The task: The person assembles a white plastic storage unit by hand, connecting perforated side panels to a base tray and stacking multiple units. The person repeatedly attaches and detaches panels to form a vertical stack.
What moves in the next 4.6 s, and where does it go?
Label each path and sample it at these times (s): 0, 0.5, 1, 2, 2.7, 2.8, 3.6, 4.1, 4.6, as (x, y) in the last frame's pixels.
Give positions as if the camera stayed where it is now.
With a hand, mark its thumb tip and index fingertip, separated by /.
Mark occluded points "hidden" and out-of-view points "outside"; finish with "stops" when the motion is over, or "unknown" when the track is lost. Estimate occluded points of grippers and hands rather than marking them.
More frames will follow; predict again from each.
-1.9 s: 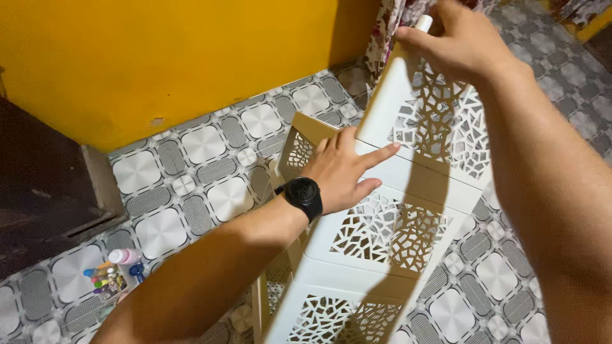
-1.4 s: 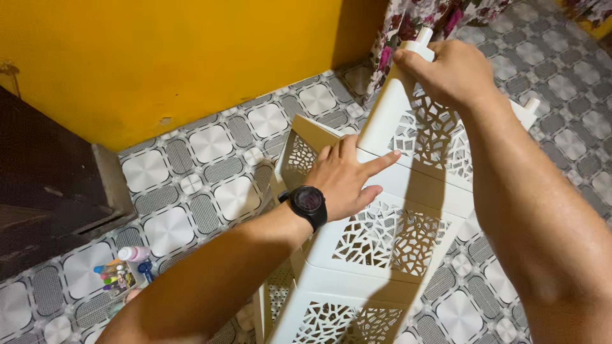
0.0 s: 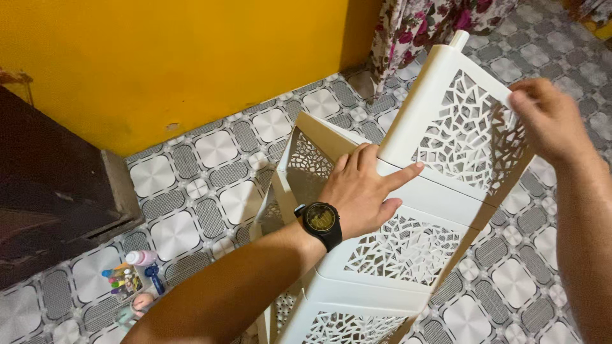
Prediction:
left hand: (397, 200)/(421, 167) (397, 204)/(422, 171) (394, 204)/(419, 171) (396, 204)/(421, 172) (398, 208)/(425, 176) (399, 208)/(426, 177) (399, 214)/(425, 183) (403, 202)/(397, 151) (420, 185)/(395, 161)
right hand: (522, 94)/(524, 90) (557, 115)/(537, 121) (516, 89)/(550, 68) (491, 98)/(492, 106) (560, 102)/(554, 106) (565, 113)/(549, 120) (535, 107)/(554, 98) (476, 96)/(478, 113) (475, 74)/(478, 88)

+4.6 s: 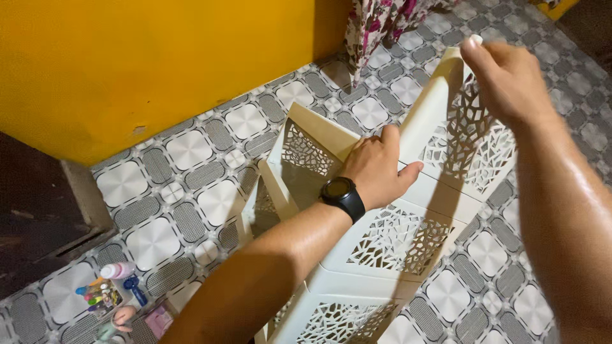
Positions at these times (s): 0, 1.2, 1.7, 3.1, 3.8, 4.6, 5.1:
white perforated plastic storage rack: (387, 215) (395, 217) (398, 220) (406, 217) (402, 220) (398, 223) (409, 227)
left hand: (417, 165)/(391, 142) (438, 136)/(406, 124) (442, 141)/(408, 129) (397, 151)/(385, 138) (374, 166)/(371, 157) (373, 166)/(373, 159) (392, 172)/(387, 172)
right hand: (465, 52)/(467, 67) (552, 126)/(515, 124) (555, 131)/(515, 124) (475, 74)/(469, 81) (502, 98)/(530, 73) (515, 138)/(541, 139) (390, 121)/(416, 120)

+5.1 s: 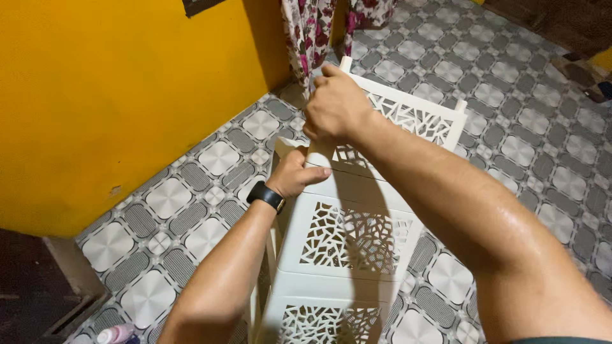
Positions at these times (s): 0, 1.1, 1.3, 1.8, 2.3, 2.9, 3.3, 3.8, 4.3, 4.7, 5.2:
white perforated plastic storage rack: (354, 218) (343, 227) (354, 223) (366, 205) (351, 213) (316, 223) (320, 231) (322, 226) (331, 222) (331, 216) (330, 224)
left hand: (327, 173)/(325, 174) (298, 184)/(304, 174) (311, 189)/(311, 179) (286, 257)/(296, 194) (278, 191)/(291, 185) (280, 235)/(280, 229) (281, 244)/(281, 238) (286, 233)/(283, 233) (294, 232)/(285, 226) (296, 227)/(291, 229) (297, 234)/(293, 236)
right hand: (308, 128)/(330, 122) (458, 118)/(443, 120) (447, 185)/(440, 175) (437, 198)/(412, 212) (426, 246)/(409, 244) (368, 284)/(366, 247) (353, 298)/(343, 274) (338, 290)/(343, 283) (332, 291)/(326, 280) (319, 284)/(323, 277) (301, 292)/(305, 285)

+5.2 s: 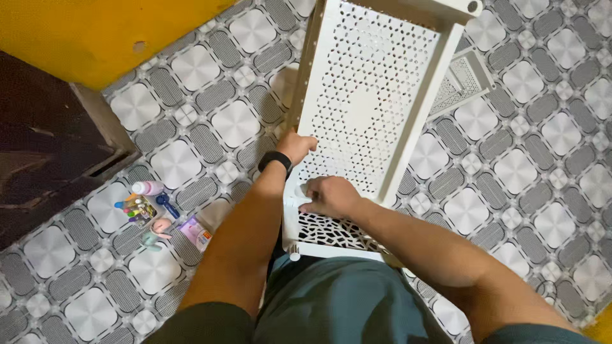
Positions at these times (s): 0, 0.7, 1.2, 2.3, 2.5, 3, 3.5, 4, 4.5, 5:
white perforated plastic storage rack: (354, 141) (345, 140) (344, 136) (351, 138) (353, 139) (354, 135) (364, 137) (359, 130) (344, 98) (338, 72)
left hand: (314, 144)/(309, 145) (302, 148)/(300, 151) (300, 146)/(300, 143) (305, 194)/(293, 142) (306, 192)/(294, 142) (309, 150)/(300, 136) (305, 153)/(309, 159) (318, 147)/(309, 151) (287, 110)/(293, 119) outside/(253, 37)
right hand: (307, 205)/(312, 198) (344, 212)/(344, 197) (374, 214)/(386, 177) (369, 214)/(390, 190) (369, 212)/(387, 188) (367, 209)/(385, 186) (369, 208)/(386, 185) (379, 209)/(389, 174) (385, 168)/(386, 155) (451, 62)/(423, 58)

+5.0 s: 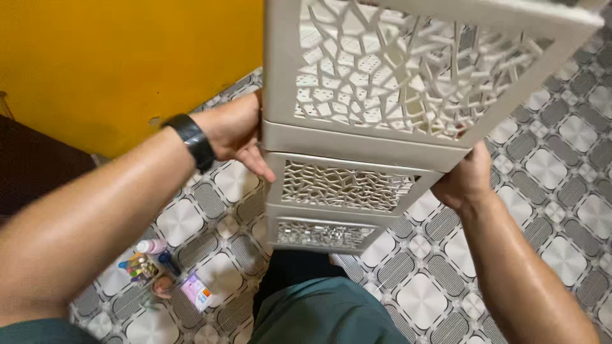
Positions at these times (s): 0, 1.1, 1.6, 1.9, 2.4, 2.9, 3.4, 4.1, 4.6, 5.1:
white perforated plastic storage rack: (363, 143) (359, 144) (363, 156) (363, 140) (362, 136) (354, 149) (355, 143) (344, 146) (339, 150) (360, 157)
left hand: (278, 88)/(294, 123) (263, 122)/(277, 85) (273, 103)/(302, 120) (277, 88)/(301, 103) (276, 52)/(325, 74) (299, 56)/(292, 84) (313, 42)/(324, 75) (308, 71)/(300, 94) (294, 62)/(301, 78) (272, 70)/(316, 83)
right hand: (455, 130)/(431, 128) (435, 141)/(417, 128) (442, 156)/(419, 149) (445, 130)/(430, 120) (473, 99)/(455, 86) (437, 95)/(430, 91) (276, 179)/(288, 169) (393, 95)/(406, 89) (444, 78)/(425, 80) (436, 113)/(416, 116)

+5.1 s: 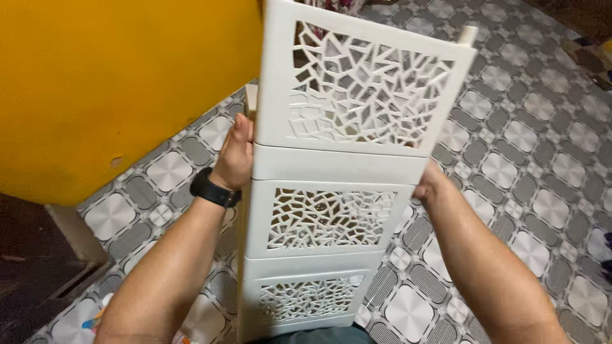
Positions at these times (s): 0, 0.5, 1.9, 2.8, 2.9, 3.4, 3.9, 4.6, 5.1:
white perforated plastic storage rack: (335, 186) (334, 180) (299, 213) (294, 243) (294, 244) (297, 222) (302, 213) (302, 212) (308, 207)
left hand: (238, 118)/(284, 123) (223, 164)/(257, 174) (227, 184)/(215, 200) (265, 200)/(252, 198) (278, 194)/(259, 194) (244, 179)/(230, 189) (210, 158)/(224, 178) (224, 189)/(227, 202) (232, 227)/(232, 225)
right hand: (400, 136)/(382, 139) (399, 154)/(388, 151) (358, 200)/(353, 176) (289, 201)/(282, 181) (290, 200)/(283, 177) (295, 239)/(288, 235) (283, 234)/(279, 235) (278, 250)/(273, 246) (291, 276)/(280, 263)

